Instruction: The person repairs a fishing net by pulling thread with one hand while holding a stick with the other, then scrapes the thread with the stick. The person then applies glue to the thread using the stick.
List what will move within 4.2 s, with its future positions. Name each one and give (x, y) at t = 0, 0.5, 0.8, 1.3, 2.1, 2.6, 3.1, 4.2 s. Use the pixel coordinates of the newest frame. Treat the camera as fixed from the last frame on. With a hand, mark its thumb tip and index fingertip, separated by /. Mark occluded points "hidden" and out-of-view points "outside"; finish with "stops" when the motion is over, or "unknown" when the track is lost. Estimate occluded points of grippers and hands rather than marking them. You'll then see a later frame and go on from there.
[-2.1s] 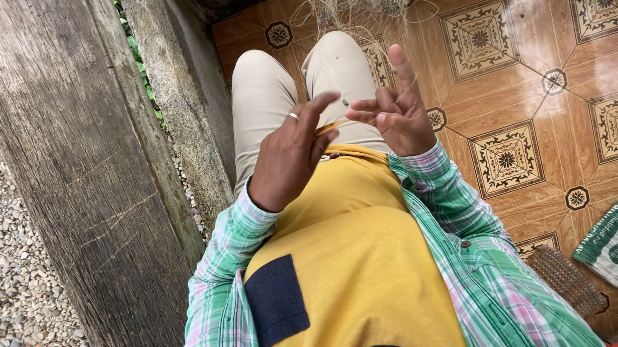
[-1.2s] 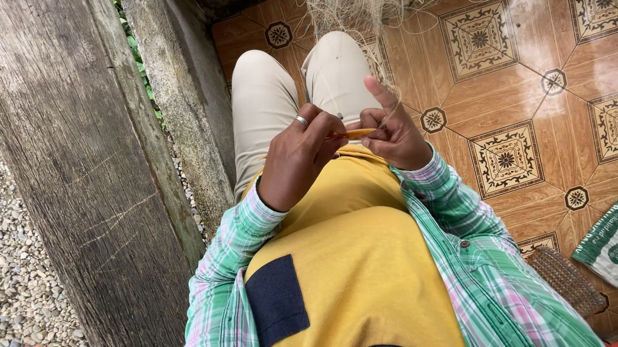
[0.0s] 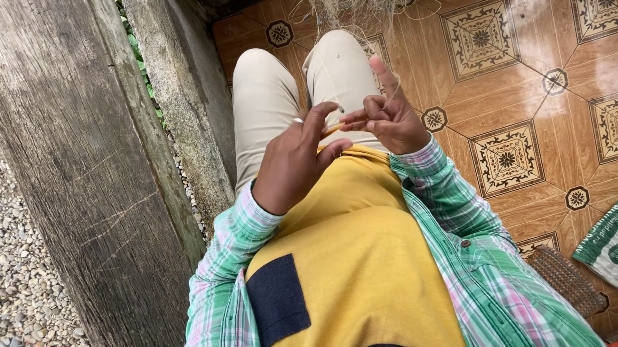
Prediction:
yellow netting needle stick: (329, 131) (292, 151) (326, 138) (314, 127) (326, 154) (331, 126) (329, 122) (334, 123)
pale fishing net with thread: (355, 15) (356, 17) (356, 16) (355, 17) (359, 19) (355, 21) (350, 23) (342, 24)
left hand: (349, 145)/(333, 107) (318, 151)/(324, 168) (339, 144)/(323, 120) (336, 122)/(341, 137) (341, 124)/(353, 128) (348, 129)/(341, 107) (345, 122)/(334, 124) (352, 120)/(339, 123)
right hand: (367, 126)/(377, 62) (366, 130)/(370, 65) (370, 129)/(373, 63) (363, 132)/(360, 71) (373, 125)/(376, 75) (376, 156)/(366, 109) (367, 145)/(354, 98) (357, 142)/(352, 122)

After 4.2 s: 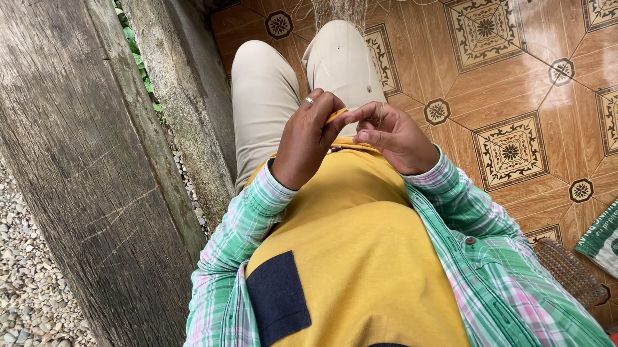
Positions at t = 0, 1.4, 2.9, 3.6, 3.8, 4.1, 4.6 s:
yellow netting needle stick: (334, 117) (335, 115) (343, 118) (346, 127) (346, 131) (330, 128) (351, 119)
pale fishing net with thread: (342, 13) (347, 13) (348, 15) (354, 14) stops
left hand: (353, 113)/(339, 117) (352, 113)/(339, 117) (360, 117)/(348, 121) (362, 130)/(356, 108) (363, 130)/(360, 127) (362, 117)/(371, 124) (382, 117)/(393, 107)
right hand: (358, 137)/(352, 116) (391, 100)/(381, 98) (377, 125)/(370, 119) (399, 111)/(390, 106) (400, 112)/(391, 106) (392, 118)/(386, 114) (388, 126)/(385, 123)

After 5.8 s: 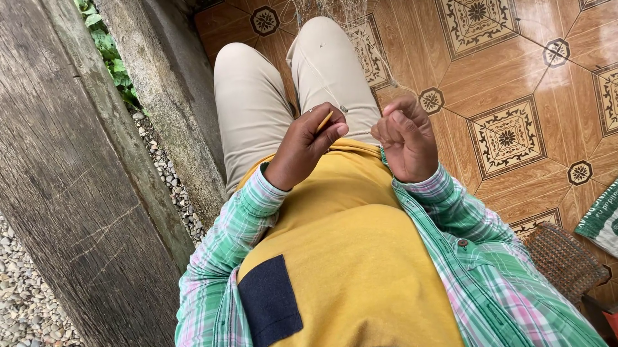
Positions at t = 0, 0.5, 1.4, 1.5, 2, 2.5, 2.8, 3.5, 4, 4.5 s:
yellow netting needle stick: (324, 121) (321, 119) (321, 117) (321, 117) (322, 117) (321, 116) (322, 117) (326, 121) (335, 118) (361, 130)
pale fishing net with thread: (338, 12) (340, 11) (339, 12) (339, 13) (339, 13) (337, 14) (336, 14) (335, 17) (339, 16) (354, 16)
left hand: (347, 126)/(343, 130) (344, 122)/(340, 127) (344, 121)/(340, 128) (344, 121)/(340, 128) (345, 122)/(342, 130) (345, 121)/(341, 129) (345, 123)/(341, 129) (347, 121)/(341, 127) (357, 118)/(348, 124) (375, 122)/(370, 110)
right hand: (393, 115)/(387, 110) (390, 122)/(387, 118) (389, 117)/(384, 112) (389, 117)/(383, 112) (389, 115)/(382, 111) (387, 115)/(382, 111) (386, 115)/(379, 111) (366, 134)/(362, 125) (385, 115)/(377, 117) (398, 116)/(390, 116)

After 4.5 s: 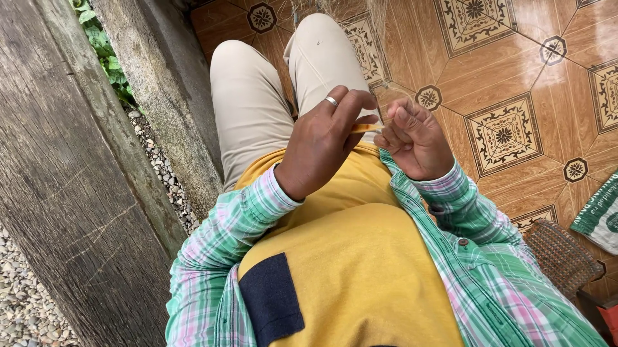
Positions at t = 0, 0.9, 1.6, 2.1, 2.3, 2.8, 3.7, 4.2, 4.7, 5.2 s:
yellow netting needle stick: (360, 128) (364, 99) (339, 117) (337, 121) (337, 121) (338, 123) (332, 136) (297, 119) (370, 120) (375, 117)
pale fishing net with thread: (352, 13) (370, 16) (366, 23) (368, 27) (367, 27) (366, 28) (363, 9) (360, 10) stops
left hand: (374, 119)/(369, 107) (385, 116)/(383, 110) (360, 137)/(353, 134) (354, 138)/(348, 136) (355, 138)/(348, 136) (356, 139)/(348, 137) (355, 122)/(362, 116) (315, 105)/(306, 64) (361, 123)/(374, 97) (365, 124)/(366, 120)
right hand: (396, 113)/(389, 114) (401, 115)/(396, 114) (389, 116)/(384, 116) (382, 123)/(372, 124) (380, 127)/(370, 121) (374, 135)/(371, 128) (391, 125)/(389, 122) (404, 113)/(402, 109) (392, 116)/(393, 115) (382, 123)/(384, 121)

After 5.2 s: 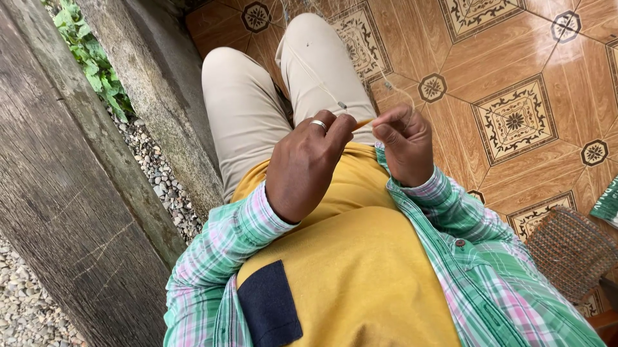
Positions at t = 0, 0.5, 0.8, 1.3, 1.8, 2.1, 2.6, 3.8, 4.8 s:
yellow netting needle stick: (359, 125) (357, 125) (357, 126) (350, 136) (347, 141) (354, 143) (341, 143) (357, 142) (368, 137)
pale fishing net with thread: (338, 13) (336, 12) (334, 11) (328, 12) (325, 13) (326, 13) (321, 15) stops
left hand: (350, 133)/(350, 129) (345, 133)/(346, 130) (346, 133)/(346, 131) (337, 138)/(332, 140) (337, 139)/(336, 137) (339, 145)/(341, 133) (330, 144)/(328, 136) (345, 145)/(349, 131) (342, 136)/(376, 126)
right hand: (373, 126)/(376, 123) (371, 128)/(374, 126) (368, 130)/(370, 127) (359, 138)/(361, 132) (353, 146)/(356, 141) (352, 147)/(353, 142) (351, 151)/(354, 148) (352, 151)/(353, 141) (348, 148)/(341, 135)

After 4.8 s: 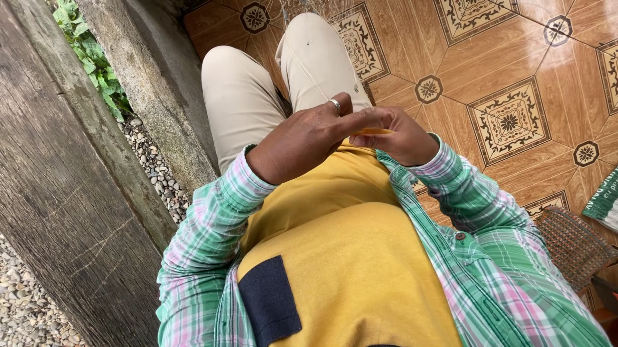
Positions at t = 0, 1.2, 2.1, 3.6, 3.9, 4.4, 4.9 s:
yellow netting needle stick: (369, 132) (371, 154) (385, 160) (384, 205) (374, 211) (389, 180) (319, 140)
pale fishing net with thread: (319, 10) (312, 10) (316, 10) (325, 23) (325, 23) (318, 18) (317, 20)
left hand: (344, 131)/(377, 121) (396, 190)/(406, 193) (392, 204)/(397, 207) (371, 203)/(374, 195) (373, 212)/(376, 202) (372, 185)/(384, 167) (329, 142)/(326, 140)
right hand: (349, 144)/(342, 131) (353, 111)/(354, 108) (359, 97)/(359, 94) (365, 95)/(366, 93) (364, 97)/(364, 94) (371, 95)/(367, 92) (356, 102)/(356, 99)

